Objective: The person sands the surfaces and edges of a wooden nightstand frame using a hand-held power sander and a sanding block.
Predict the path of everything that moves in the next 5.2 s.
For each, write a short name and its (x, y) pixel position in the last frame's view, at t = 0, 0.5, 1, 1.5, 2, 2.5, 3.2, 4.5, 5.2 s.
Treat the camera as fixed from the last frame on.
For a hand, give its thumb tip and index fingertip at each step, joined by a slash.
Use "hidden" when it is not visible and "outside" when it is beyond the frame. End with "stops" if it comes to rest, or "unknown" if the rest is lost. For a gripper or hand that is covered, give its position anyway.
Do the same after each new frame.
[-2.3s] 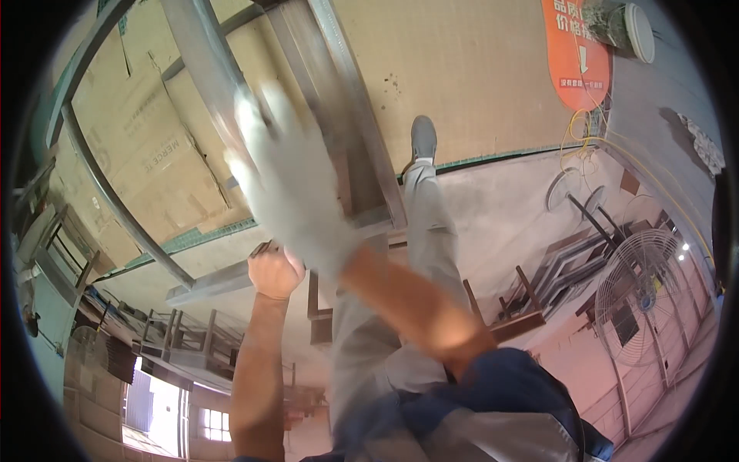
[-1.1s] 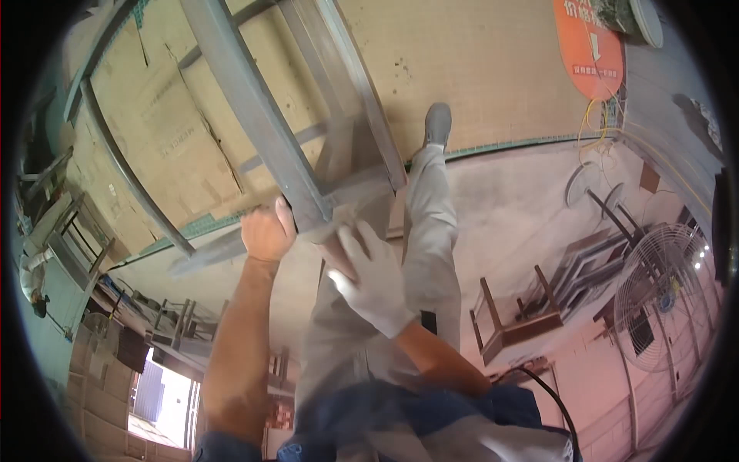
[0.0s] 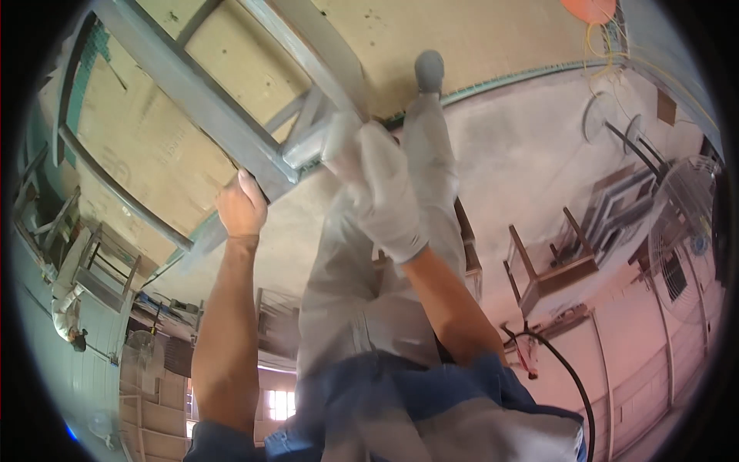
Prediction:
gray-brown wooden nightstand frame: (219, 110) (218, 101) (207, 103) (226, 100) (211, 100) (231, 112) (230, 100) (197, 86) (201, 55)
reddish-brown sanding block: (343, 150) (327, 145) (317, 153) (301, 164) (374, 124) (270, 6) (402, 138) outside outside
left hand: (244, 174)/(253, 187) (244, 172)/(252, 185) (239, 172)/(246, 182) (251, 168)/(258, 177) (255, 172)/(261, 179) (269, 166)/(274, 174) (259, 168)/(266, 176) (183, 13)/(177, 49) outside/(193, 20)
right hand: (326, 191)/(318, 147) (330, 174)/(322, 151) (329, 162)/(318, 139) (314, 202)/(297, 169) (363, 142)/(352, 107) (290, 38)/(268, 27) (400, 155)/(387, 129) outside outside

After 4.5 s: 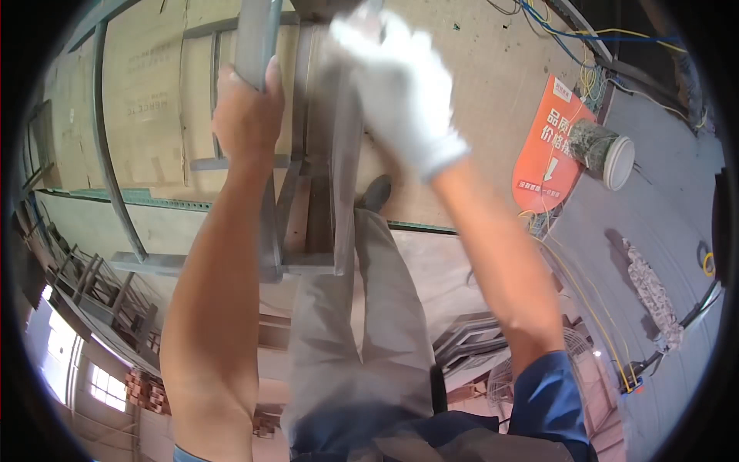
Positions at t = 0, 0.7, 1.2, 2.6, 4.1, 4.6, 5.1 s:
gray-brown wooden nightstand frame: (237, 144) (258, 120) (265, 73) (267, 103) (292, 70) (299, 60) (293, 54)
reddish-brown sanding block: (360, 25) (378, 81) (405, 3) outside outside outside outside
left hand: (277, 63)/(242, 83) (312, 69)/(276, 74) (299, 94)/(261, 92) (293, 84)/(259, 93) outside/(287, 30) outside/(278, 31) (322, 9)/(276, 33)
right hand: (360, 78)/(352, 59) (395, 101)/(369, 74) (407, 25)/outside (394, 21)/outside outside outside outside

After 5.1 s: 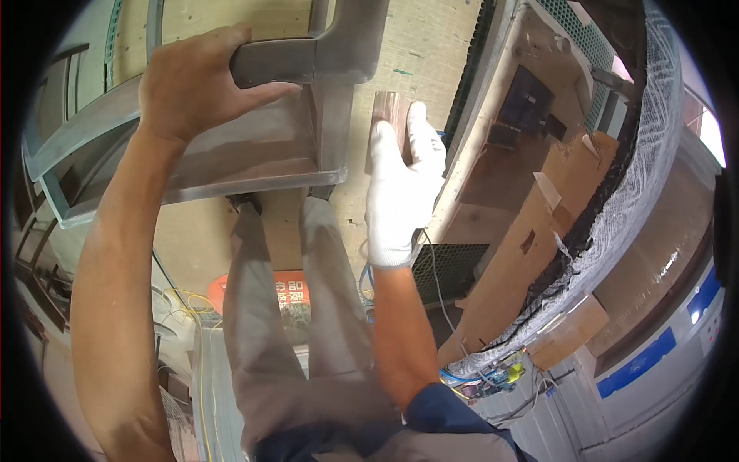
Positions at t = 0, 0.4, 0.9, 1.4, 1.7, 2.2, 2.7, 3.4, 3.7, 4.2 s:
gray-brown wooden nightstand frame: (208, 75) (214, 76) (207, 127) (230, 136) (234, 113) (210, 93) (207, 78) (189, 69) (186, 57) outside
reddish-brown sanding block: (390, 125) (361, 181) (369, 118) (363, 77) (366, 98) (330, 163) (325, 173) (329, 177) (343, 183) (485, 346)
left hand: (273, 87)/(241, 42) (273, 81)/(245, 38) (291, 76)/(227, 46) (295, 70)/(231, 49) (287, 30)/(236, 48) (279, 41)/(247, 45) (267, 37)/(239, 47) (249, 43)/(230, 55) (233, 38)/(217, 43) (193, 37)/outside
right hand: (367, 137)/(407, 109) (342, 180)/(354, 133) (367, 163)/(349, 131) (367, 126)/(340, 107) (347, 157)/(322, 125) (321, 170)/(326, 155) (310, 198)/(300, 153) (314, 180)/(336, 140) (332, 203)/(370, 158) (483, 350)/(507, 353)

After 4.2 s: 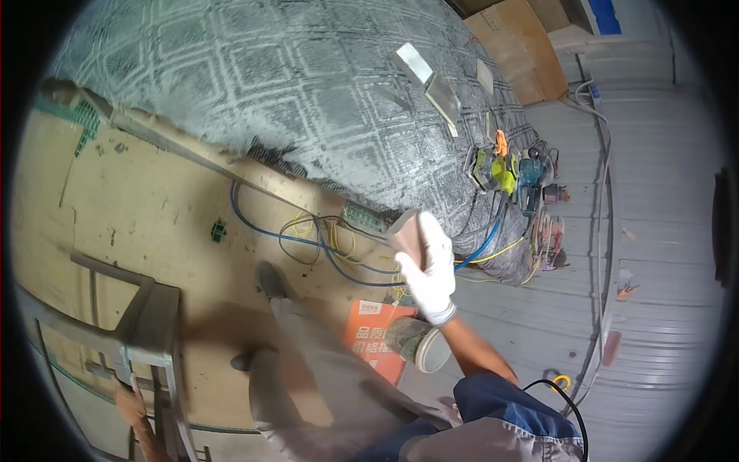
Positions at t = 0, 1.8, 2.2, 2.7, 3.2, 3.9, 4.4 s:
gray-brown wooden nightstand frame: (110, 352) (128, 394) (128, 394) (128, 394) (128, 394) (136, 391) (124, 375)
reddish-brown sanding block: (408, 237) (453, 187) (453, 187) hidden hidden hidden hidden
metal scraper with orange grip: hidden hidden hidden hidden (181, 334) (114, 413) (106, 399)
gray and yellow sanding sponge pad: (443, 99) (433, 97) (415, 80) (426, 43) (171, 373) (107, 353) (108, 334)
left hand: (126, 381)/(107, 376) (248, 396)/(245, 389) (260, 393)/(258, 387) (234, 294)/(235, 291) (192, 344)/(198, 316) (119, 411)/(116, 420) (111, 397)/(126, 407)
right hand: (392, 258)/(418, 219) (445, 73)/(441, 64) (420, 62)/(413, 67) (439, 20)/(437, 22) (165, 309)/(158, 322) (129, 347)/(120, 353) (126, 347)/(115, 354)

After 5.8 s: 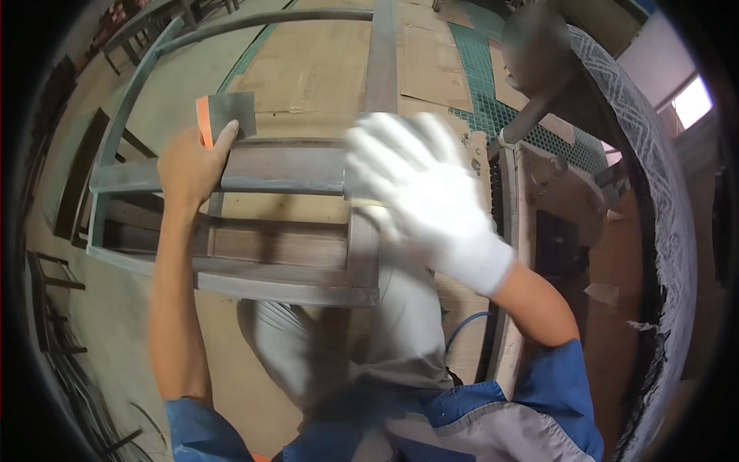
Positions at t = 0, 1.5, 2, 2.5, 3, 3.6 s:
gray-brown wooden nightstand frame: (266, 167) (264, 167) (268, 163) (270, 168) (284, 165) (275, 164)
metal scraper with orange grip: (225, 118) (229, 112) (230, 106) (235, 105) (245, 104) (231, 109)
gray and yellow sanding sponge pad: (367, 191) (403, 178) (378, 176) (361, 191) (381, 188) (382, 215)
left hand: (235, 124)/(204, 158) (235, 120)/(212, 147) (242, 118)/(213, 151) (244, 121)/(219, 144) (258, 112)/(223, 133) (237, 118)/(208, 148)
right hand: (365, 205)/(359, 154) (445, 205)/(428, 155) (387, 193)/(373, 137) (379, 188)/(344, 174) (385, 184)/(362, 170) (392, 226)/(373, 191)

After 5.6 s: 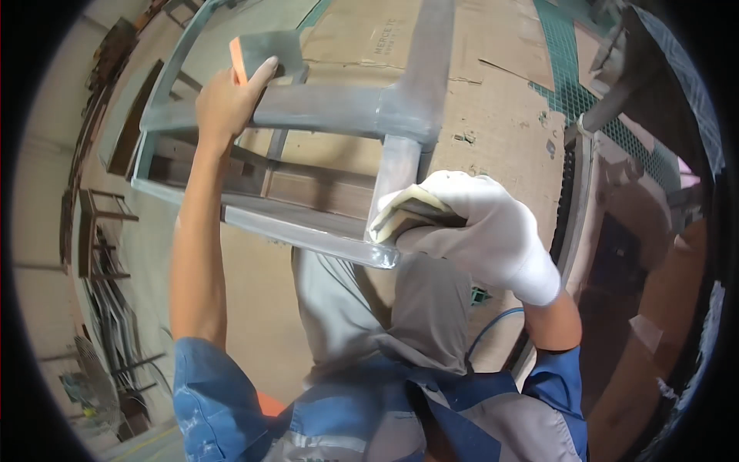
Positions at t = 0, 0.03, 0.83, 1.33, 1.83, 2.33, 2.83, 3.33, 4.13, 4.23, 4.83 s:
gray-brown wooden nightstand frame: (306, 115) (302, 115) (311, 141) (331, 131) (318, 113) (303, 113) (305, 114) (317, 126) (319, 115) (317, 111) (315, 105)
metal scraper with orange grip: (266, 55) (265, 58) hidden hidden (279, 52) (274, 53) (275, 47) (266, 72) (270, 53) (272, 54) (276, 50)
gray and yellow sanding sponge pad: (412, 215) (411, 213) (385, 239) (379, 242) (411, 235) (402, 229) (411, 217) (402, 231) (441, 239) (417, 231) (381, 182)
left hand: (271, 62)/(244, 99) (271, 62)/(244, 99) (271, 63)/(251, 63) (281, 64)/(261, 69) (287, 61)/(261, 87) (285, 62)/(260, 91) (286, 60)/(259, 88) (274, 61)/(252, 64) (278, 63)/(257, 84) (280, 62)/(253, 90) (285, 59)/(257, 86)
right hand: (405, 239)/(395, 200) (403, 239)/(394, 204) (385, 237)/(387, 232) (402, 251)/(384, 238) (410, 265)/(393, 200) (438, 234)/(412, 207) (400, 240)/(398, 181) (400, 243)/(393, 227) (410, 255)/(413, 231) (409, 220)/(405, 204) (378, 194)/(383, 182)

